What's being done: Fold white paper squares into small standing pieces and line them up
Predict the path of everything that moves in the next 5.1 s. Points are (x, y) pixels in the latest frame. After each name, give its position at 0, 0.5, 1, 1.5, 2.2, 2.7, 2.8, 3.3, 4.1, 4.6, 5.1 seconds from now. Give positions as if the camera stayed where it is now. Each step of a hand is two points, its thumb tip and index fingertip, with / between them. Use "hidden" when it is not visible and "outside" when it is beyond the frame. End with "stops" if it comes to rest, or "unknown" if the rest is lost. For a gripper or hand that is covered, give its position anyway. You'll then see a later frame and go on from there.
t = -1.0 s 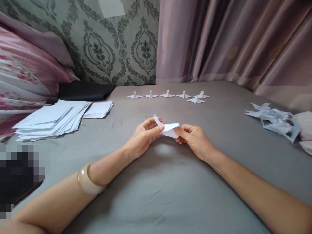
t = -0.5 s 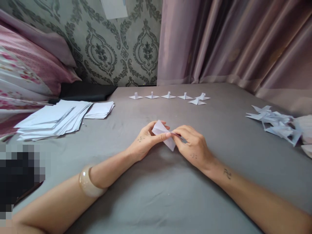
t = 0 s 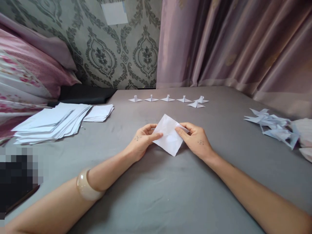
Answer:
white origami paper square: (169, 135) (158, 127) (155, 130) (157, 128) (158, 126) (159, 126) (159, 127) (159, 127) (158, 126) (160, 125) (161, 124)
left hand: (164, 133)/(163, 129) (157, 126)/(156, 125) (146, 127)/(140, 116) (157, 141)/(159, 140) (160, 132)/(159, 134) (160, 131)/(159, 133) (160, 131)/(159, 133) (160, 131)/(158, 133) (159, 134)/(156, 133) (151, 132)/(158, 134) (160, 131)/(161, 133)
right hand: (176, 129)/(173, 128) (176, 130)/(175, 122) (170, 140)/(165, 138) (170, 139)/(165, 134) (171, 133)/(169, 136) (171, 133)/(170, 135) (171, 133)/(170, 136) (172, 134)/(173, 134) (171, 138)/(162, 135) stops

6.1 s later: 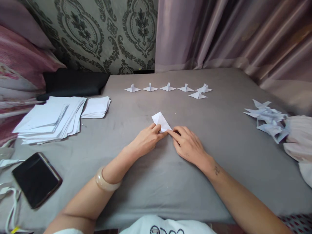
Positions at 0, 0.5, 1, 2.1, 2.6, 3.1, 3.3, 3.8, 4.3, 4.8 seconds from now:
left hand: (157, 137)/(168, 132) (152, 138)/(160, 139) (155, 139)/(158, 139) (163, 135)/(161, 136) (164, 133)/(162, 133) (163, 133)/(162, 134) (164, 134)/(161, 135) (153, 133)/(158, 133) (162, 132)/(163, 127) (162, 138)/(167, 138)
right hand: (177, 139)/(167, 132) (174, 140)/(168, 133) (171, 130)/(171, 127) (173, 137)/(172, 137) (173, 135)/(173, 136) (175, 137)/(168, 138) (174, 140)/(166, 140) (175, 141)/(167, 139) (174, 142)/(166, 139) (178, 139)/(170, 138)

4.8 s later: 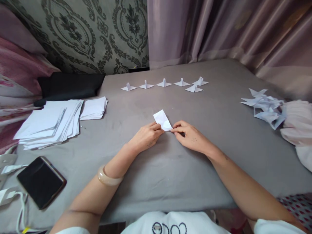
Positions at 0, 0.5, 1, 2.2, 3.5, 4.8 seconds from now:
left hand: (161, 133)/(165, 133) (161, 135)/(169, 131) (160, 135)/(173, 130) (162, 128)/(162, 129) (153, 129)/(156, 129) (162, 132)/(166, 131)

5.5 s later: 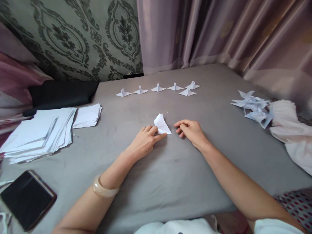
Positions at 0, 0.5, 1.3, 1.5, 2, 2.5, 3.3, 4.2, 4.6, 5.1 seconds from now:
left hand: (153, 139)/(167, 135) (155, 137)/(167, 133) (154, 134)/(161, 131) (153, 131)/(158, 131) (155, 136)/(158, 137) (160, 130)/(159, 131) (161, 130)/(162, 122) (157, 133)/(160, 133) (158, 136)/(161, 135) (158, 137)/(163, 137)
right hand: (180, 128)/(175, 126) (172, 129)/(169, 125) (172, 132)/(166, 132) (172, 130)/(165, 131) (171, 135)/(168, 136) (170, 133)/(170, 135) (172, 138)/(164, 139) (172, 140)/(163, 138) (173, 139)/(163, 138) (177, 140)/(168, 142)

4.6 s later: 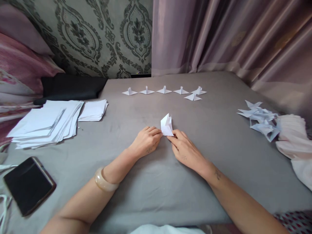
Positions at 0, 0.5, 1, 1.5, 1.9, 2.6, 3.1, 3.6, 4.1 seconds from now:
white origami paper square: (167, 125) (167, 126) (168, 127) (168, 127) (168, 127) (167, 128) (161, 132) (161, 131) (164, 133)
left hand: (161, 137)/(163, 136) (161, 139)/(166, 139) (160, 139)/(169, 138) (161, 139)/(172, 139) (160, 138)/(170, 136) (162, 131)/(163, 130) (153, 130)/(152, 131) (155, 132)/(152, 122) (158, 135)/(158, 131)
right hand: (175, 142)/(165, 139) (179, 143)/(170, 145) (183, 134)/(177, 134) (182, 131)/(177, 130) (181, 130)/(175, 128) (176, 127)/(174, 124) (173, 136)/(176, 133) (169, 136)/(170, 131) (171, 134)/(169, 129)

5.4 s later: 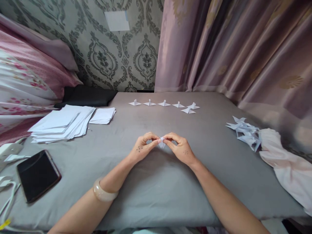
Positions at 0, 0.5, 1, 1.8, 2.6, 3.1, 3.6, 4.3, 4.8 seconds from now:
white origami paper square: (162, 142) (162, 144) (161, 143) (158, 137) (158, 138) (158, 142) (156, 135) stops
left hand: (160, 141)/(160, 143) (162, 140)/(161, 139) (160, 139)/(160, 139) (161, 139)/(158, 135) (159, 137)/(159, 137) (160, 139)/(160, 141) (157, 135)/(155, 135) (157, 137)/(156, 137) (156, 134)/(157, 137)
right hand: (164, 140)/(162, 140) (164, 139)/(163, 138) (162, 140)/(164, 133) (158, 133)/(160, 128) (157, 132)/(157, 132) (158, 132)/(156, 135) (157, 135)/(155, 134) stops

